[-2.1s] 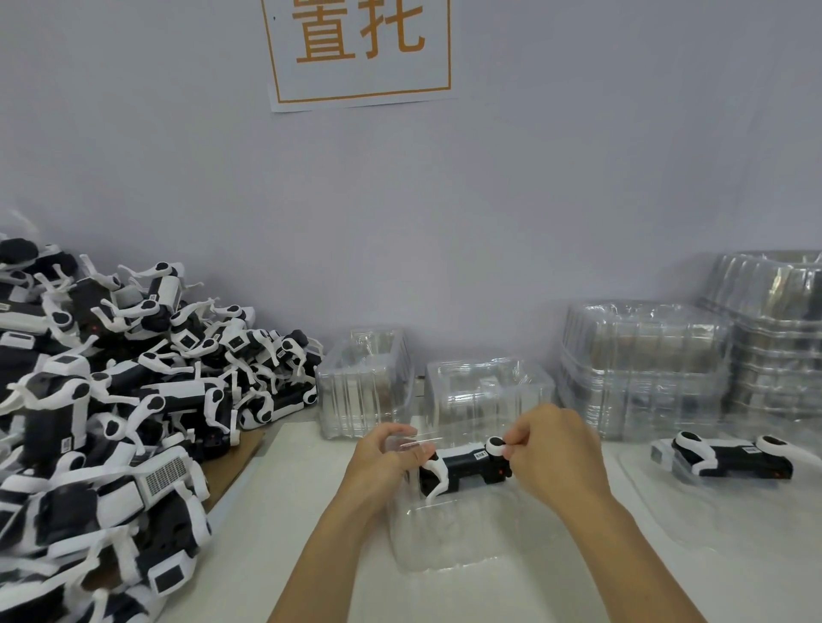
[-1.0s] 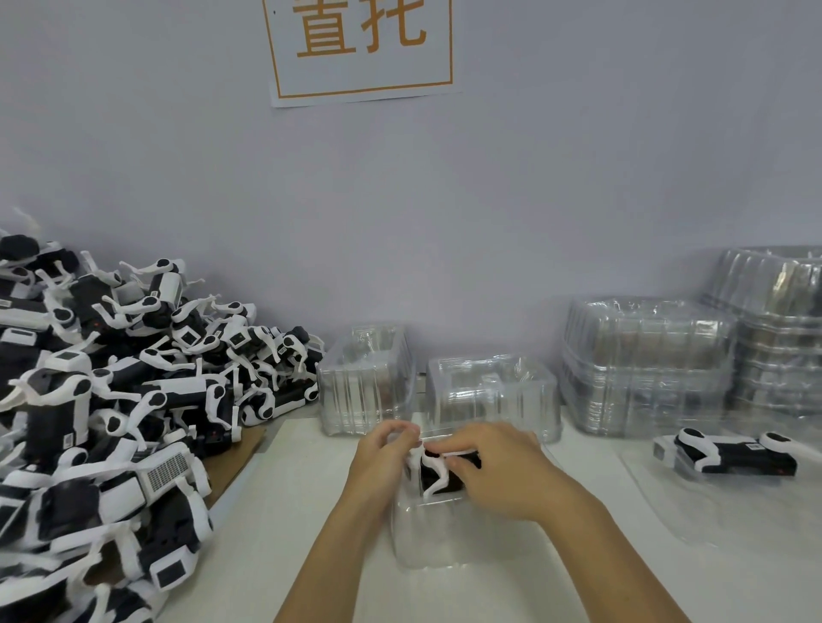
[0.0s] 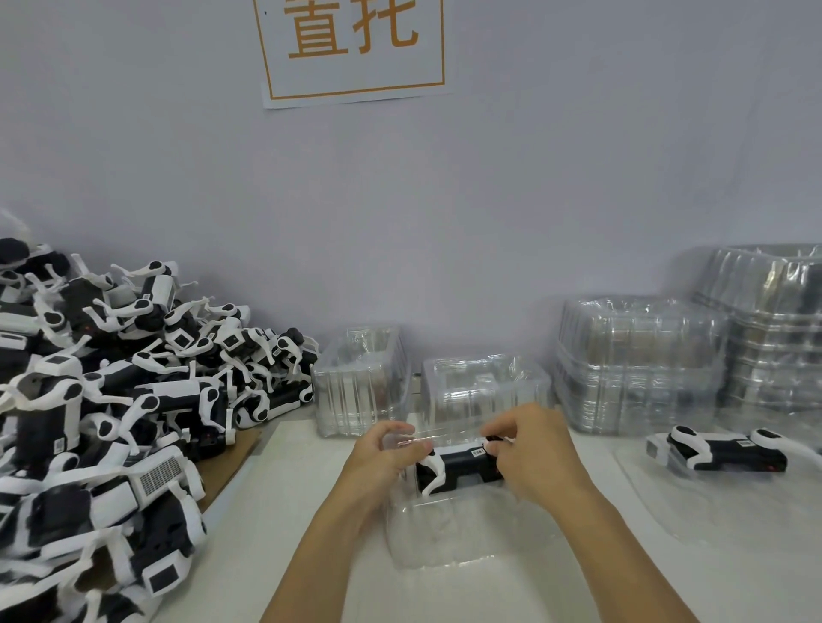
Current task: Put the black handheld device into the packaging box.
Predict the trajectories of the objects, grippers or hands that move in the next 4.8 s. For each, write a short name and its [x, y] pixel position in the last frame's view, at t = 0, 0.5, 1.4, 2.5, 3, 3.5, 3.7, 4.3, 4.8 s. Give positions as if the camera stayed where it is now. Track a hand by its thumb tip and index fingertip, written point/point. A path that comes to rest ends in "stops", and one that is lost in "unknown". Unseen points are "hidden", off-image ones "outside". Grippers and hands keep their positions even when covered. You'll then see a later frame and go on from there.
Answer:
left hand: [435, 441]/[416, 428] [433, 439]/[416, 425] [404, 427]/[404, 425] stops
right hand: [494, 445]/[478, 435] [491, 441]/[478, 426] [501, 457]/[452, 462] [490, 461]/[443, 468] [466, 450]/[434, 439] [468, 454]/[432, 441] [470, 443]/[438, 438] [460, 445]/[425, 425] [450, 455]/[416, 451]

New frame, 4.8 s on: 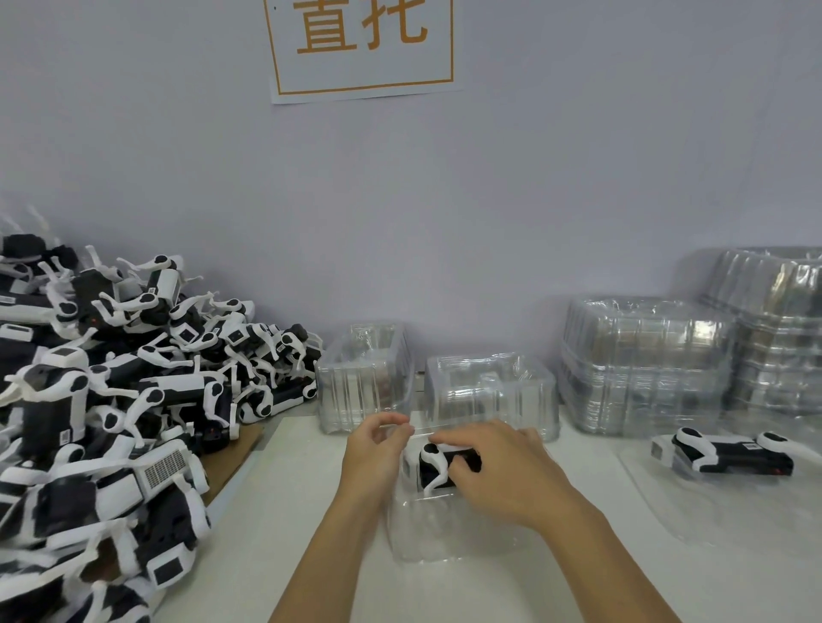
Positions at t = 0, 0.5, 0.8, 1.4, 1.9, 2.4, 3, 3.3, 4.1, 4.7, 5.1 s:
black and white robot dog toy: [456, 464] [474, 463] [473, 461] [473, 459] [439, 376] [417, 358] [438, 357] [441, 352] [444, 354] [429, 352] [410, 347]
clear plastic packaging tray: [460, 501] [461, 503] [465, 511] [471, 487] [439, 386] [403, 360] [466, 360] [464, 363] [464, 363] [446, 358] [400, 346]
left hand: [411, 428]/[410, 422] [475, 436]/[467, 423] [504, 495]/[482, 444] [493, 500]/[480, 435] [432, 377]/[440, 366] [368, 351]/[421, 364] [476, 391]/[443, 346] [482, 406]/[442, 348] [485, 408]/[441, 354] [466, 395]/[425, 342] [384, 337]/[412, 346]
right hand: [455, 454]/[420, 449] [516, 403]/[484, 385] [514, 404]/[484, 387] [556, 393]/[539, 360] [538, 389]/[528, 365] [438, 404]/[436, 384] [496, 384]/[454, 390] [541, 385]/[485, 382] [527, 363]/[516, 355] [520, 361]/[511, 343] [482, 363]/[438, 365]

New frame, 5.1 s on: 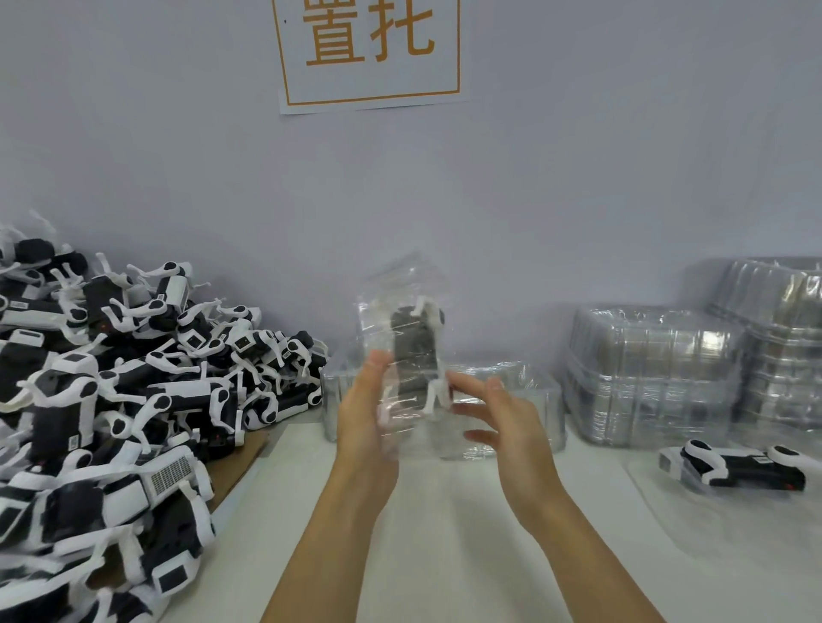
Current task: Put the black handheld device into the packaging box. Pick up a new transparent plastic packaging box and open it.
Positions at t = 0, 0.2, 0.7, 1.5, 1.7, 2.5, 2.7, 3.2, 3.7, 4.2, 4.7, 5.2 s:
black and white robot dog toy: [416, 356] [413, 353] [429, 363] [434, 370] [456, 380] [499, 473] [509, 471] [596, 467] [658, 467] [698, 467] stops
clear plastic packaging tray: [406, 355] [398, 355] [413, 362] [424, 370] [446, 376] [494, 518] [501, 503] [606, 494] [664, 498] [706, 500] stops
stack of clear plastic trays: [503, 402] [503, 402] [503, 402] [503, 402] [503, 402] [503, 402] [503, 402] [503, 402] [503, 402] [503, 402] [503, 402] [521, 406]
black and white robot dog toy: [744, 468] [744, 468] [744, 468] [744, 468] [744, 468] [744, 468] [744, 468] [744, 468] [816, 463] outside stops
left hand: [390, 347]/[417, 355] [367, 346]/[405, 363] [382, 354]/[418, 364] [382, 367]/[428, 370] [418, 369]/[441, 373] [529, 501]/[495, 422] [471, 431]/[445, 409] [441, 411]/[488, 440] [415, 423]/[442, 443] [435, 427]/[451, 420] [453, 430]/[463, 399] [463, 437]/[470, 384]
right hand: [487, 373]/[444, 375] [486, 384]/[443, 379] [471, 390]/[453, 354] [450, 373]/[449, 309] [490, 376]/[475, 332] [518, 461]/[498, 428] [548, 462]/[523, 427] [449, 434]/[424, 407] [521, 442]/[509, 426] [563, 437]/[553, 444] [576, 444]/[568, 451] [503, 438]/[491, 404]

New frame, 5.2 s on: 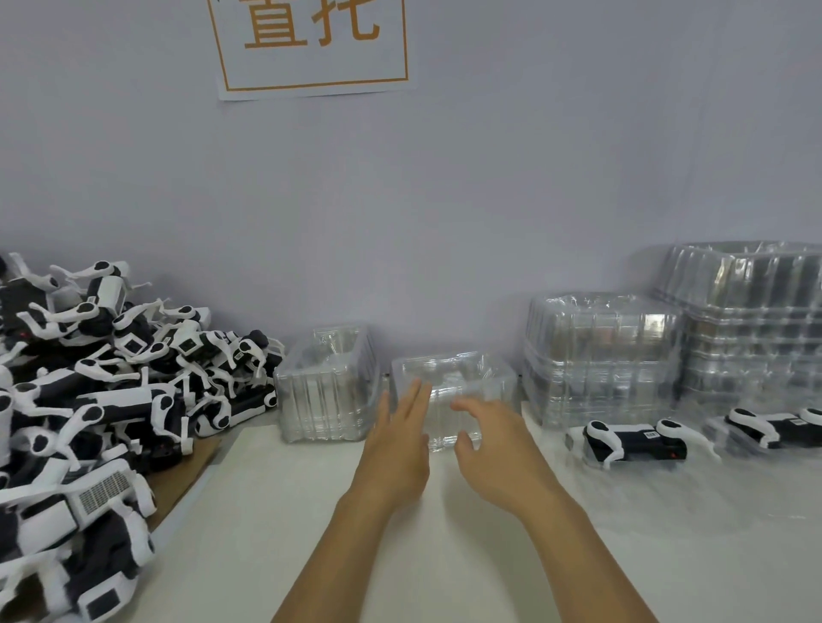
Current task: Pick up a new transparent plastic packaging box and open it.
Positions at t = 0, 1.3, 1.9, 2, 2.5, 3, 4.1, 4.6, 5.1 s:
stack of clear plastic trays: [453, 396] [420, 370] [424, 366] [425, 366] [429, 367] [427, 368] [384, 363] [426, 368] [463, 427]
clear plastic packaging tray: hidden hidden hidden hidden hidden hidden [507, 370] [598, 269] [552, 296]
left hand: [421, 430]/[428, 376] [427, 381]/[404, 411] [455, 409]/[405, 411] [454, 407]/[405, 412] [462, 410]/[398, 376] [461, 405]/[383, 350] [408, 384]/[342, 346] [443, 421]/[386, 345] [455, 436]/[429, 427]
right hand: [460, 429]/[447, 395] [460, 391]/[453, 386] [453, 402]/[439, 402] [453, 402]/[439, 403] [452, 401]/[440, 407] [458, 402]/[450, 402] [545, 362]/[539, 362] [653, 317]/[659, 307] [609, 327]/[612, 319]

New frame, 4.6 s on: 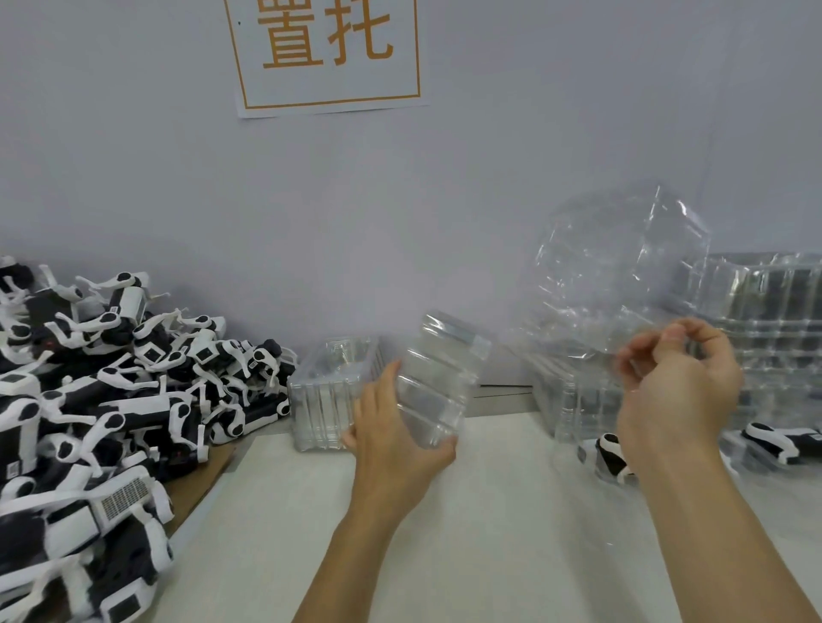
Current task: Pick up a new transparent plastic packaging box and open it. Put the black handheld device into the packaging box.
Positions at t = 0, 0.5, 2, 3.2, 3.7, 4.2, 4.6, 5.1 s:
stack of clear plastic trays: [439, 380] [476, 439] [453, 405] stops
clear plastic packaging tray: [610, 283] [565, 309] [424, 402] [430, 516] stops
black and white robot dog toy: [126, 566] [126, 566] [126, 566] [126, 566] [135, 558] [143, 551] [169, 520] [228, 462]
left hand: [455, 433]/[399, 356] [466, 447]/[441, 439] [368, 391]/[362, 349] unknown
right hand: [666, 332]/[672, 321] [621, 340]/[624, 332] [544, 377]/[532, 366] [476, 446]/[477, 455] [472, 449]/[474, 460] stops

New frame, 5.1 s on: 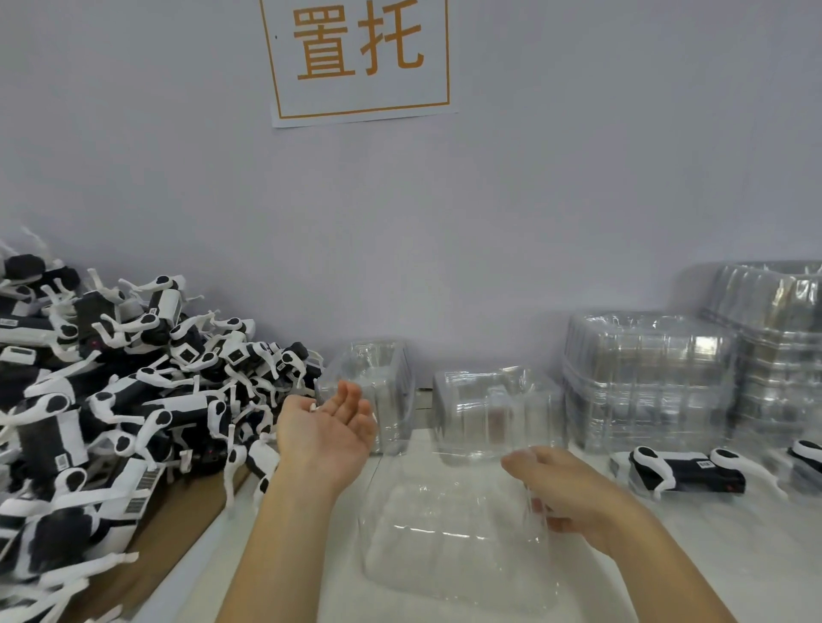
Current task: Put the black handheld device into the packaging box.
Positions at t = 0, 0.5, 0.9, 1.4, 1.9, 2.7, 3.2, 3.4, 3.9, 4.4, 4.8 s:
black and white robot dog toy: [262, 462] [278, 417] [298, 358] [403, 331] [488, 359] [445, 379] [463, 389] [491, 379] [470, 403] [456, 469] [457, 471]
black and white robot dog toy: hidden hidden [280, 448] [297, 460] stops
left hand: [333, 401]/[353, 385] [345, 380]/[371, 375] [366, 367]/[382, 373] [419, 393]/[431, 412] [439, 394]/[452, 380] [417, 366]/[410, 355] [456, 368]/[437, 343] [399, 370]/[410, 376] [407, 453]/[416, 447] [399, 458]/[419, 446] [416, 440]/[425, 447]
right hand: [503, 461]/[505, 475] [506, 449]/[507, 443] [507, 438]/[501, 428] [478, 379]/[493, 337] [524, 363]/[507, 359] [470, 384]/[480, 366] [458, 410]/[463, 375] [479, 403]/[492, 377] [460, 427]/[465, 406] [454, 477]/[455, 453] [450, 486]/[450, 457]

